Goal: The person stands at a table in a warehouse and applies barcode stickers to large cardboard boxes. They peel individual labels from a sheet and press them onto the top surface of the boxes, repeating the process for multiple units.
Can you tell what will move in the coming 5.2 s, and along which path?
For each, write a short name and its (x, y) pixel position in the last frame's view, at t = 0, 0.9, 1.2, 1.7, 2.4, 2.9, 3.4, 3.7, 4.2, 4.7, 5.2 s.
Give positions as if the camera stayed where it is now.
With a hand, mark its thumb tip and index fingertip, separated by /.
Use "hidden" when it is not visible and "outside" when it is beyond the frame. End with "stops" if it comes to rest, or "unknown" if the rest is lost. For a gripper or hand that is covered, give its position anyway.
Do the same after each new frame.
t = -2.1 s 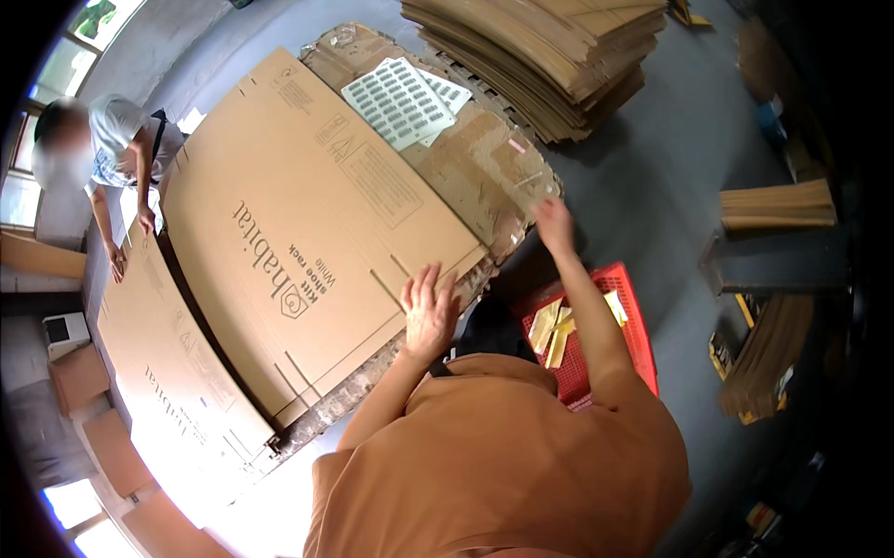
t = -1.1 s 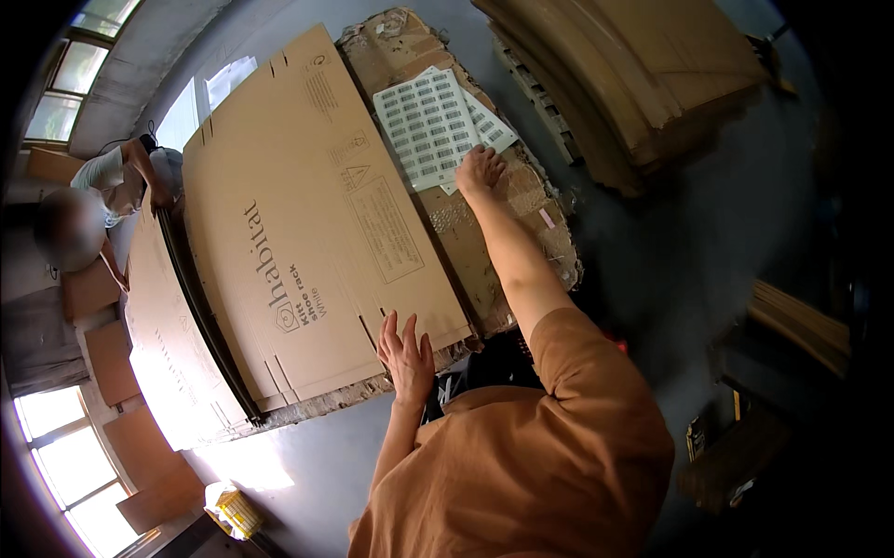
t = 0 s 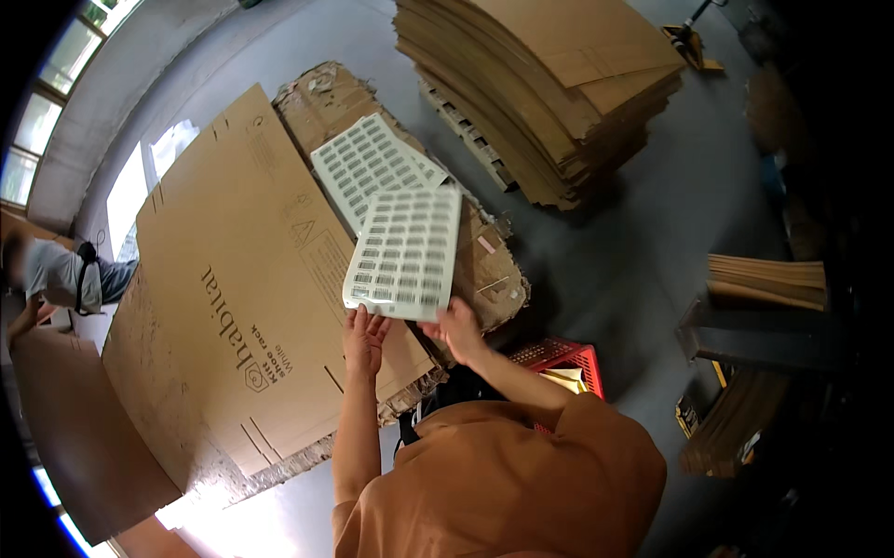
barcode label sheet with yellow backing: (405, 252) (294, 402) (292, 396) (294, 387) (295, 372) (294, 370) (292, 364) (277, 380) (311, 453) (329, 435) (328, 405)
left hand: (359, 305)/(362, 300) (310, 405)/(306, 394) (332, 391)/(327, 380) (339, 389)/(334, 389) (336, 380)/(330, 381) (325, 388)/(321, 388) (319, 385)/(314, 388) (317, 385)/(316, 398) (296, 393)/(316, 388) (314, 373)/(334, 375) (322, 358)/(338, 364)
right hand: (436, 308)/(433, 306) (355, 372)/(355, 370) (342, 372)/(341, 371) (365, 372)/(358, 366) (358, 357)/(361, 352) (379, 335)/(383, 329) (387, 320)/(392, 315) (362, 339)/(351, 319) (341, 407)/(338, 397) (330, 377)/(327, 367) (327, 374)/(329, 374)

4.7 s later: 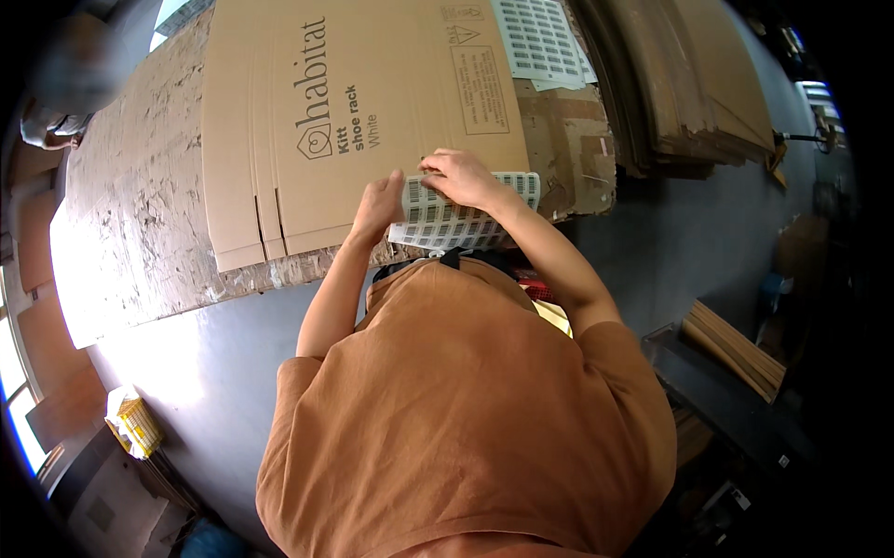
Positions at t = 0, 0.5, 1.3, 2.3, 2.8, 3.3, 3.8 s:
barcode label sheet with yellow backing: (461, 215) (470, 199) (476, 194) (473, 232) (461, 234) stops
small barcode sticker: hidden hidden (450, 101) (390, 183) (380, 180) (378, 180) (120, 322)
left hand: (398, 171)/(409, 188) (389, 171)/(397, 187) (444, 146)/(435, 143) (409, 230)/(402, 224) (398, 212)/(389, 192) (404, 214)/(399, 206) (399, 217)/(394, 219)
right hand: (424, 179)/(423, 169) (420, 176)/(421, 178) (433, 94)/(434, 95) (398, 177)/(407, 167) (390, 174)/(400, 163) (446, 159)/(458, 148) (518, 152)/(530, 153)

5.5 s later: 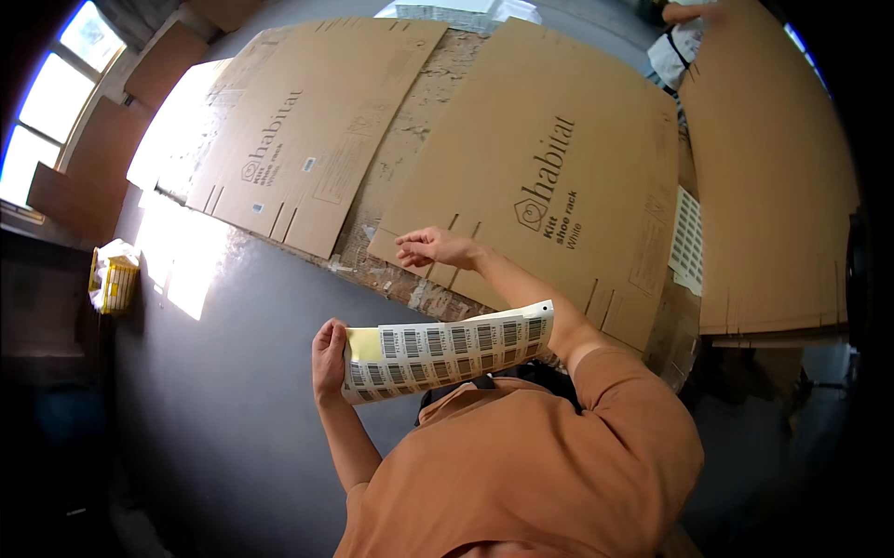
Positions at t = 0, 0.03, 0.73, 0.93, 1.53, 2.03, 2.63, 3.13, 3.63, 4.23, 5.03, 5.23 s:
barcode label sheet with yellow backing: (447, 353) (458, 350) (666, 331) (704, 333) (499, 345) (336, 314) (508, 263) (698, 386) (726, 377) (730, 391) (685, 354) (677, 362)
bundle of flat cardboard boxes: hidden hidden (763, 201) (705, 168) (646, 220) (582, 233) (628, 198) stops
bundle of flat cardboard boxes: hidden hidden hidden (791, 321) (791, 321) (791, 321) (791, 321) (786, 318) (794, 312) (797, 319) (761, 294) (765, 292)
left hand: (335, 322)/(344, 337) (350, 311)/(358, 326) (671, 221)/(655, 234) (711, 211)/(718, 224) (510, 272)/(542, 262) (407, 279)/(421, 265) (585, 306)/(579, 303) (721, 330)/(717, 327) (738, 320)/(722, 332) (748, 333)/(738, 340) (697, 309)/(691, 318) (690, 306)/(686, 314)
right hand: (406, 243)/(399, 242) (434, 246)/(423, 249) (752, 348)/(747, 302) (744, 341)/(747, 309) (644, 331)/(643, 325) (560, 341)/(558, 334) (748, 360)/(735, 362) (760, 350)/(743, 355) (763, 367)/(753, 360) (760, 385)/(749, 379) (734, 384)/(725, 370) (738, 395)/(728, 385)

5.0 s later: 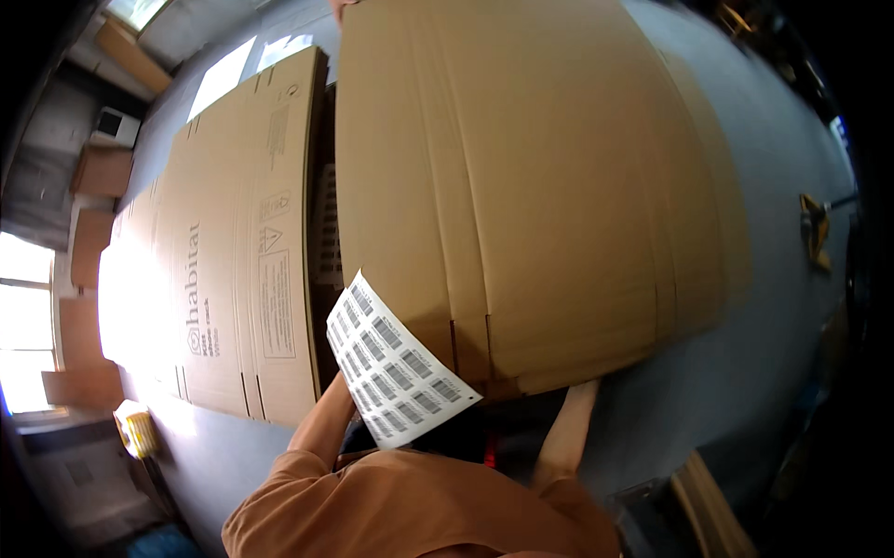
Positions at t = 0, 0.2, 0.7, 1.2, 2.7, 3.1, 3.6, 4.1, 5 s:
barcode label sheet with yellow backing: (391, 365) (380, 380) (394, 356) (411, 380) (278, 507) (250, 496) (207, 420) (246, 419) (273, 409)
bundle of flat cardboard boxes: (517, 202) (530, 194) (594, 82) (217, 309) (237, 316) (244, 281) (200, 327) stops
left hand: (376, 304)/(403, 308) (367, 305)/(395, 306) (425, 325)/(455, 326) (440, 340)/(466, 356) (251, 423)/(287, 431) (244, 416)/(258, 427) (131, 335)/(146, 341) (196, 357)/(191, 341) (234, 348)/(231, 343)
right hand: (623, 334)/(604, 315) (637, 348)/(619, 335) (780, 354)/(772, 325) (140, 470)/(132, 451) (348, 351)/(352, 336) (340, 305)/(360, 289) (172, 401)/(175, 359) (229, 387)/(227, 370) (197, 304)/(205, 301)

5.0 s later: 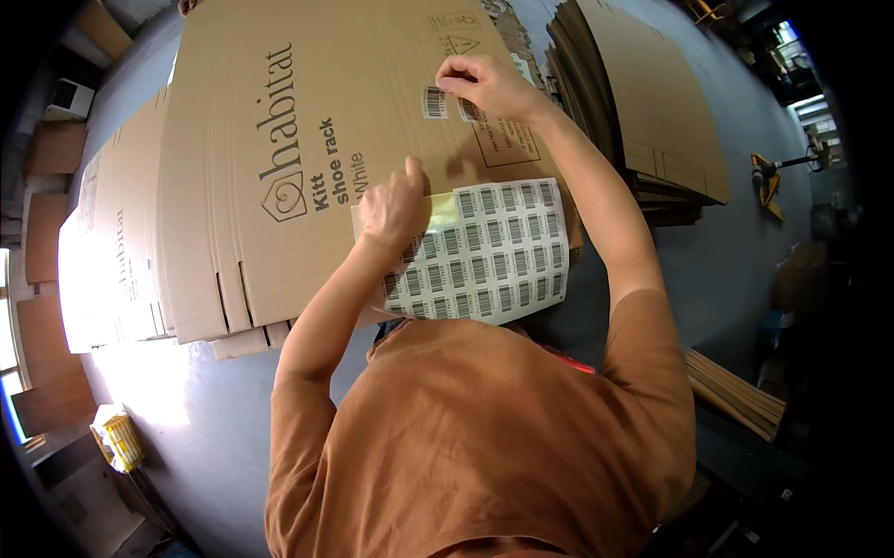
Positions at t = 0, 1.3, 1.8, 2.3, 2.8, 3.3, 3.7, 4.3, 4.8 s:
barcode label sheet with yellow backing: (472, 251) (409, 331) (412, 329) (422, 333) (437, 301) (426, 257) (428, 237) (367, 324) (363, 318)
small barcode sticker: (471, 110) (388, 230) (381, 231) (382, 249) hidden hidden hidden hidden hidden
small barcode sticker: hidden hidden hidden hidden hidden (441, 124) (431, 134) (336, 250) (335, 262)
left hand: (416, 181)/(406, 177) (377, 276)/(370, 270) (386, 269)/(381, 237) (379, 244)/(380, 227) (418, 232)/(421, 206) (404, 192)/(400, 174) (424, 163)/(412, 138) (354, 289)/(348, 285) (365, 275)/(353, 243)
right hand: (440, 93)/(441, 97) (399, 216)/(414, 185) (388, 225)/(409, 194) (445, 285)/(444, 262) (457, 242)/(456, 240) (409, 110)/(411, 110) (405, 117)/(413, 106) (374, 229)/(385, 205) (370, 231)/(382, 213)

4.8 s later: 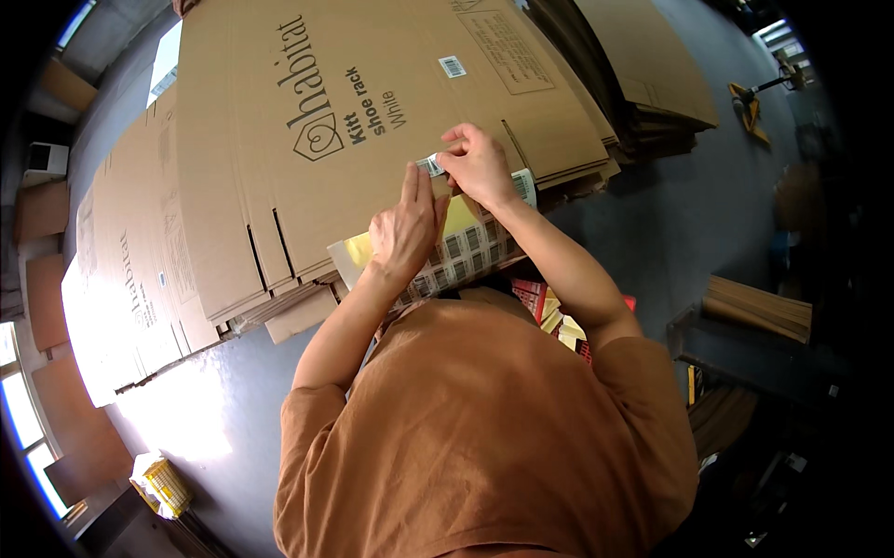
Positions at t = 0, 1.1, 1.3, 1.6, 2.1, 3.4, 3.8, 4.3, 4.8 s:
barcode label sheet with yellow backing: (444, 246) (466, 207) (467, 204) (440, 203) (450, 182) (421, 290) (434, 254) (454, 239) (419, 213)
small barcode sticker: (432, 166) (159, 341) hidden hidden hidden hidden hidden hidden hidden
small barcode sticker: hidden hidden hidden (456, 50) (440, 73) (442, 66) (442, 66) (442, 66) hidden
small barcode sticker: hidden hidden hidden (500, 49) (473, 64) (419, 186) (298, 232) (141, 317) hidden
small barcode sticker: hidden hidden hidden hidden hidden hidden (491, 176) (501, 159) (442, 81)
left hand: (440, 201)/(422, 172) (472, 143)/(458, 150) (453, 136)/(440, 145) (441, 130)/(426, 134) (464, 105)/(446, 82) (430, 219)/(416, 190) (427, 187)/(415, 191) (466, 151)/(456, 150) (456, 122)/(445, 109)
right hand: (438, 157)/(445, 141) (512, 138)/(506, 134) (505, 135)/(501, 137) (461, 45)/(460, 48) (439, 67)/(440, 66) (429, 170)/(443, 159) (497, 169)/(483, 147) (502, 147)/(505, 139) (436, 64)/(434, 64)

